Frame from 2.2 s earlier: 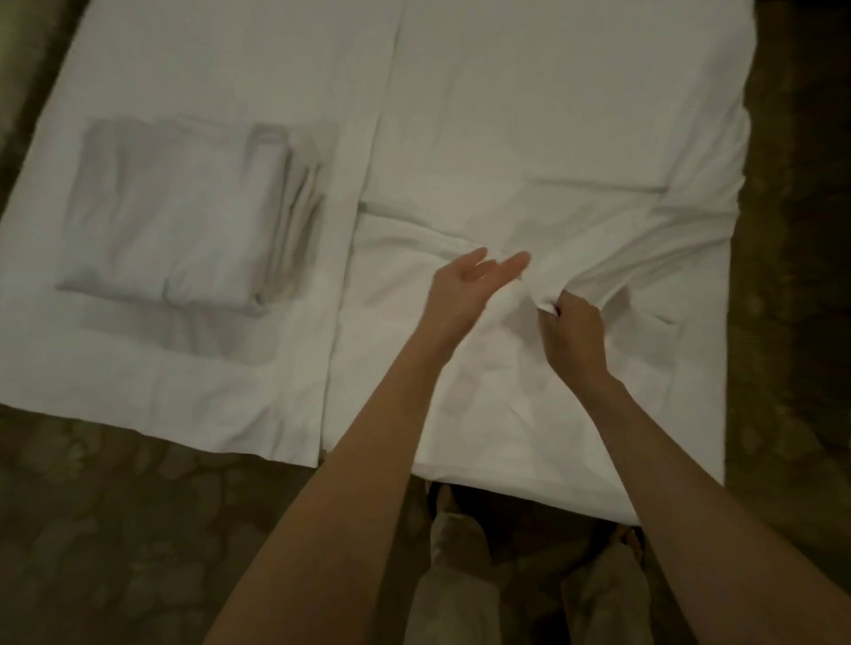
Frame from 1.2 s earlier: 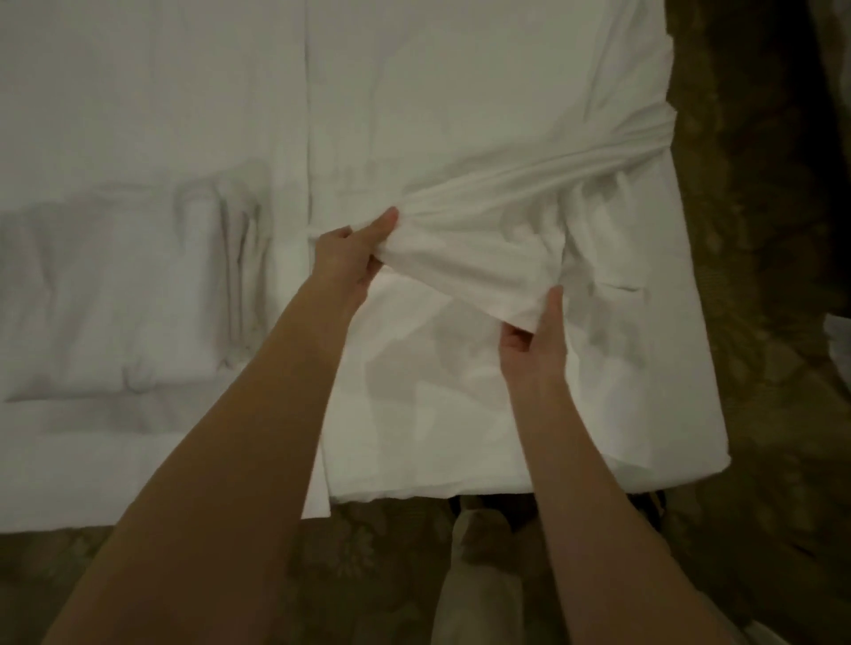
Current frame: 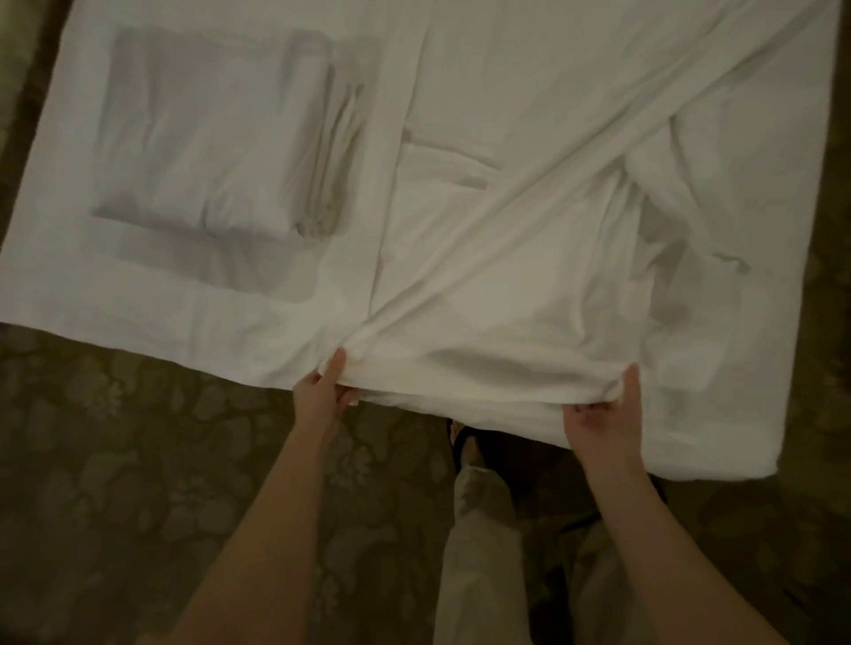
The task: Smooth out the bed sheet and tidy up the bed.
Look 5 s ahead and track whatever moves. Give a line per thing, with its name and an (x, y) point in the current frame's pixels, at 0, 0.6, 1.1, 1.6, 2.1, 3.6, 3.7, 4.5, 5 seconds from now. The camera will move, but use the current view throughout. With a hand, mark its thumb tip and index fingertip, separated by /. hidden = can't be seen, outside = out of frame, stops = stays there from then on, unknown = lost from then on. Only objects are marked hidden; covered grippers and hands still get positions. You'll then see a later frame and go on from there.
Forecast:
white bed sheet: (558, 213) (554, 224) (549, 219) (558, 216) (547, 221) (571, 226) (576, 228) (587, 243) (568, 227)
left hand: (345, 353)/(348, 360) (362, 353)/(369, 358) (328, 328)/(333, 336) (360, 359)/(358, 360) (398, 357)/(396, 362) (514, 381)/(498, 387) (500, 377)/(492, 386) (353, 346)/(358, 360) (560, 403)/(555, 403)
right hand: (622, 357)/(601, 350) (654, 386)/(627, 378) (730, 376)/(692, 368) (785, 391)/(714, 388) (802, 421)/(733, 415) (715, 422)/(704, 424) (670, 416)/(664, 420) (511, 385)/(523, 393) (718, 419)/(693, 416)

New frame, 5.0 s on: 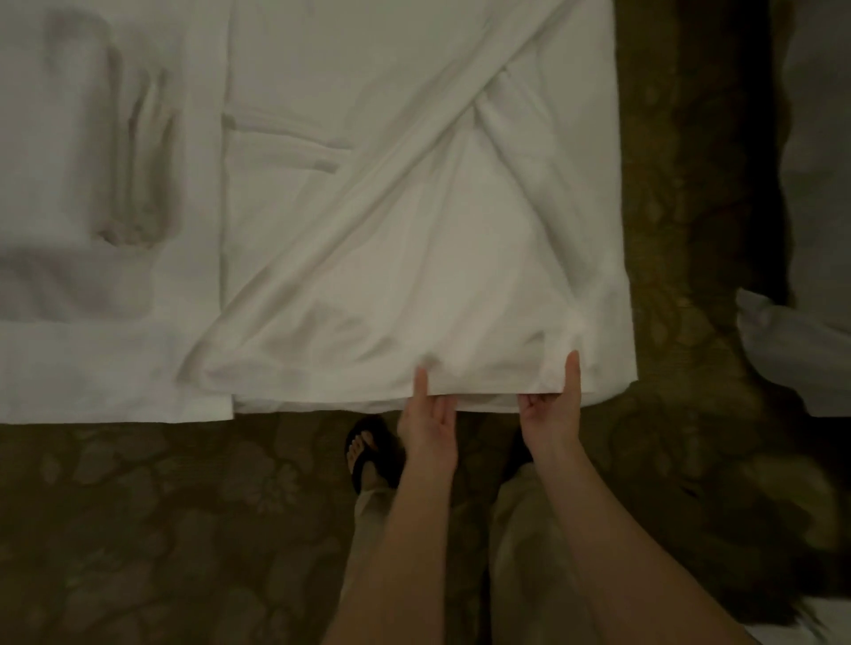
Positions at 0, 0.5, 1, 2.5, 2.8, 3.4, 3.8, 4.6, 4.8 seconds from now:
white bed sheet: (425, 199) (404, 198) outside outside outside outside outside (422, 11) (414, 31)
left hand: (431, 367)/(433, 369) (479, 354)/(459, 369) (538, 272)/(497, 298) unknown
right hand: (567, 349)/(556, 353) (615, 361)/(598, 368) (669, 306)/(661, 313) outside outside outside outside outside outside/(505, 13)

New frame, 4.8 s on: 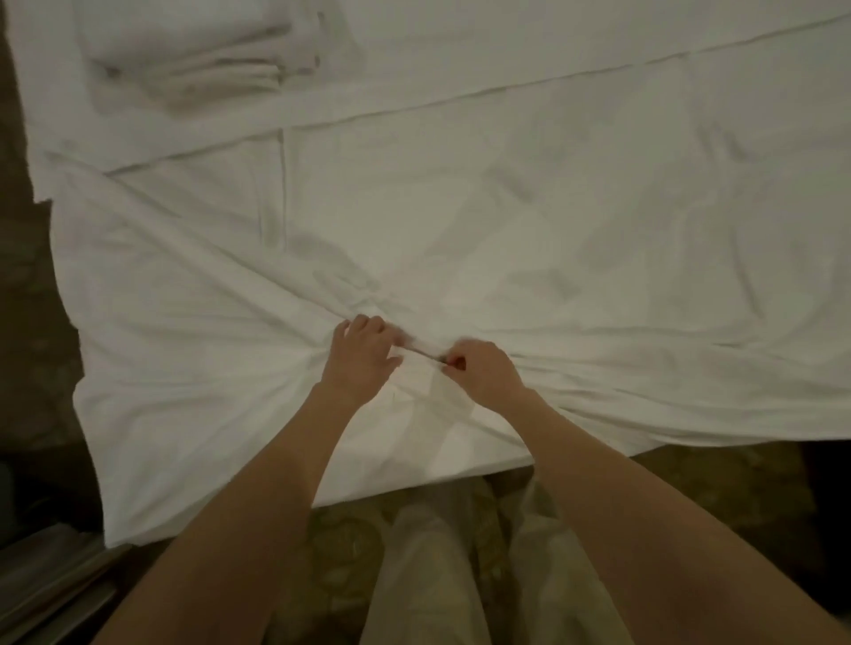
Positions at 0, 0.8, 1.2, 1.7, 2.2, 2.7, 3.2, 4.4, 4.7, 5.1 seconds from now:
white bed sheet: (452, 279) (488, 277) (480, 254) (463, 254) (374, 280) (315, 288) (278, 306) (261, 293) (271, 296) (341, 296)
left hand: (396, 359)/(395, 341) (435, 141)/(430, 145) (397, 103)/(393, 114) (388, 121)/(367, 78) (218, 166)/(215, 157) (93, 173)/(105, 200) (69, 217)/(85, 235) (51, 224)/(59, 235) (51, 190)/(16, 175) (227, 137)/(235, 127)
right hand: (444, 363)/(443, 363) (524, 151)/(530, 159) (492, 90)/(502, 98) (481, 83)/(460, 60) (305, 132)/(311, 122) (182, 147)/(224, 167) (122, 175)/(161, 183) (88, 163)/(101, 163) (161, 145)/(175, 150) (266, 163)/(282, 167)

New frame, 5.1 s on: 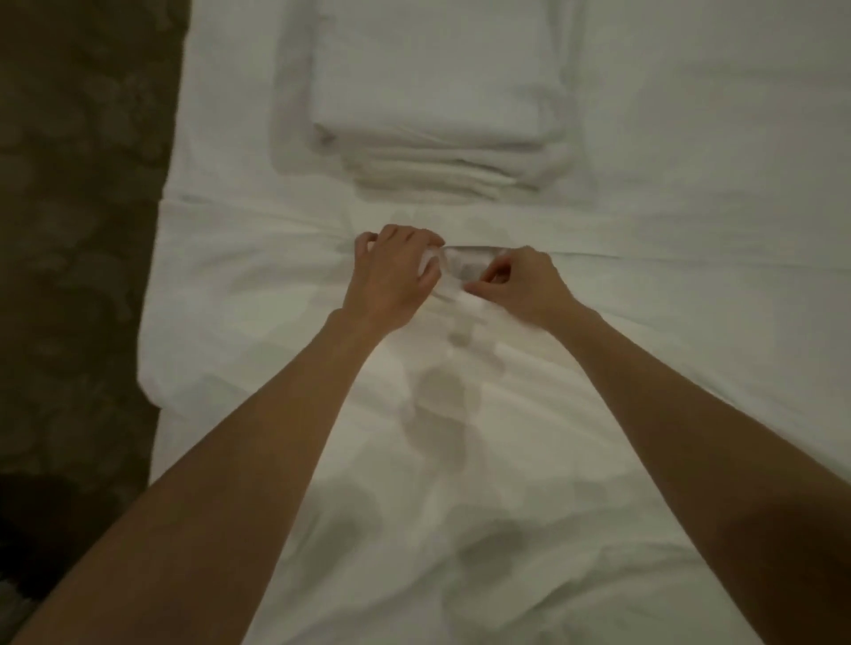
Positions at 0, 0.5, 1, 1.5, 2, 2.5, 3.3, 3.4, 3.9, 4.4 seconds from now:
white bed sheet: (479, 439) (578, 436) (593, 418) (626, 461) (634, 504) (651, 532) (644, 526) (646, 525) (644, 543) (644, 540)
left hand: (434, 251)/(439, 237) (533, 269)/(511, 275) (531, 231)/(518, 202) (579, 495)/(546, 446) outside/(601, 639) (591, 637)/(579, 636) (527, 641)/(505, 617) outside/(507, 627) outside/(474, 625) outside/(477, 621)
right hand: (462, 286)/(478, 293) (638, 317)/(673, 339) (672, 249)/(679, 250) (646, 481)/(614, 429) (678, 610)/(674, 589) outside outside outside outside/(678, 638) outside/(675, 621)

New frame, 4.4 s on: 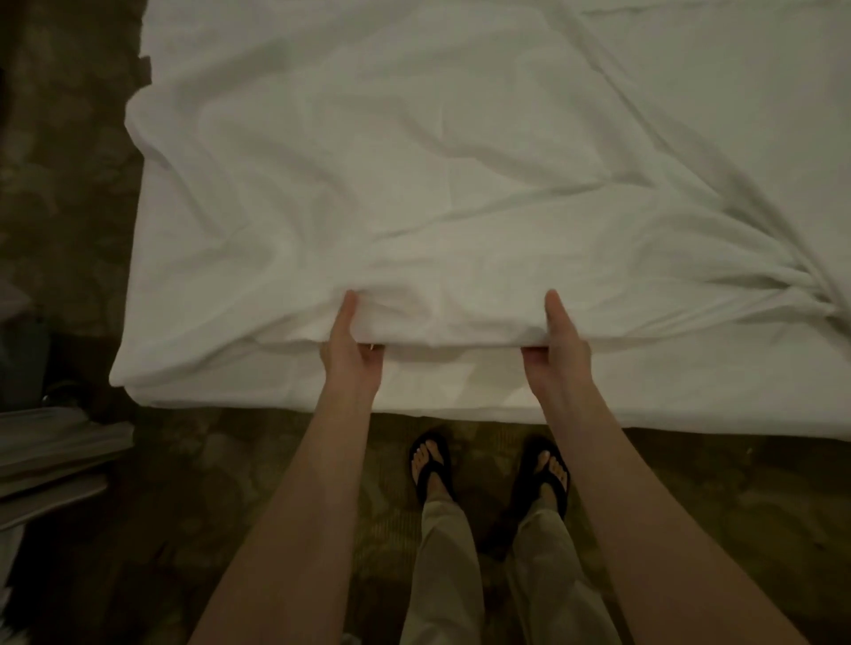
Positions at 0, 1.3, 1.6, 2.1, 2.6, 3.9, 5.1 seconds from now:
white bed sheet: (479, 199) (491, 212) (484, 211) (478, 211) (419, 222) (293, 156) (291, 158)
left hand: (362, 294)/(361, 298) (385, 353)/(389, 363) (371, 347)/(371, 355) (310, 330)/(316, 350) (172, 365)/(171, 381) (142, 116)/(134, 130) (140, 283)/(151, 311)
right hand: (536, 300)/(536, 307) (529, 359)/(529, 374) (558, 344)/(559, 347) (529, 377)/(526, 384) (293, 323)/(310, 306) (193, 23)/(206, 32) (154, 237)/(147, 216)

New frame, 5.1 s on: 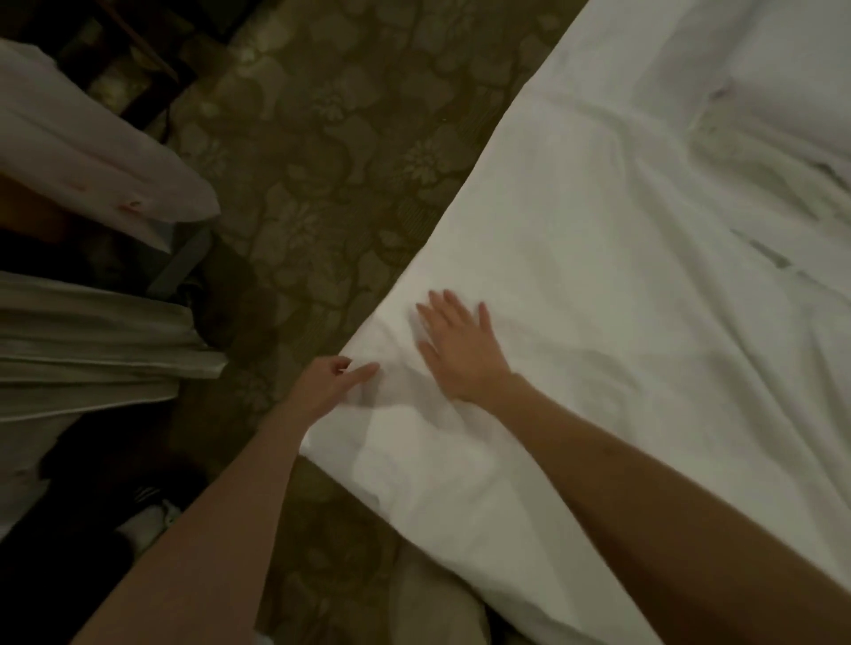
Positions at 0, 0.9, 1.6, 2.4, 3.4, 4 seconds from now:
white bed sheet: (612, 359) (600, 461) (683, 511) (829, 618) outside outside
left hand: (379, 363)/(364, 384) (280, 407)/(273, 400) (398, 499)/(396, 497) outside outside outside
right hand: (423, 335)/(421, 298) (456, 510)/(471, 504) (543, 600)/(537, 595) outside outside outside

